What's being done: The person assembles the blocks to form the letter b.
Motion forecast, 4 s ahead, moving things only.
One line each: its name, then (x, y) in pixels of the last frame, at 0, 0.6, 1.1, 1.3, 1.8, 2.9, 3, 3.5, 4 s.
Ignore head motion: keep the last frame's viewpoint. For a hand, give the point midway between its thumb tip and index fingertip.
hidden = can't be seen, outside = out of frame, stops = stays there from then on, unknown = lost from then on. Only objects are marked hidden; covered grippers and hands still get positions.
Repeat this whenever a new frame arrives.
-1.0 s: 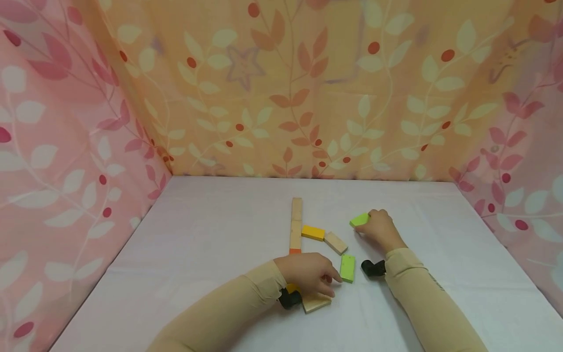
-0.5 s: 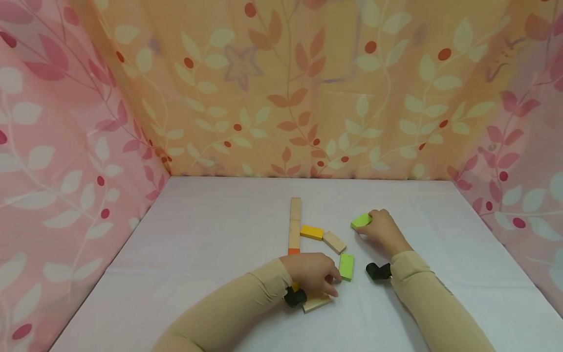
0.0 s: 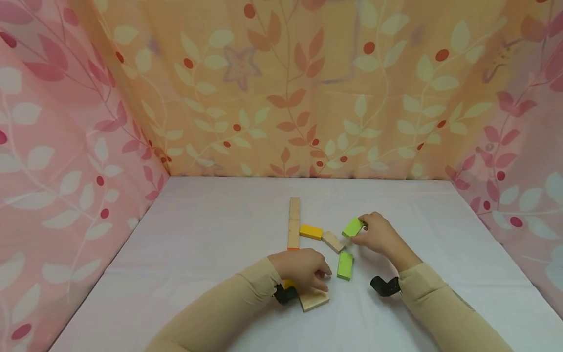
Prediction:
light green rectangular block: (354, 228) (345, 252) (346, 268) (346, 270) (343, 288) stops
left hand: (328, 287) (320, 283) (318, 283) (318, 282) (314, 282) (313, 284) (313, 284) (312, 280) (298, 268)
right hand: (355, 230) (345, 256) (348, 273) (349, 276) (344, 293) (342, 299) (341, 298) (341, 296) (346, 282)

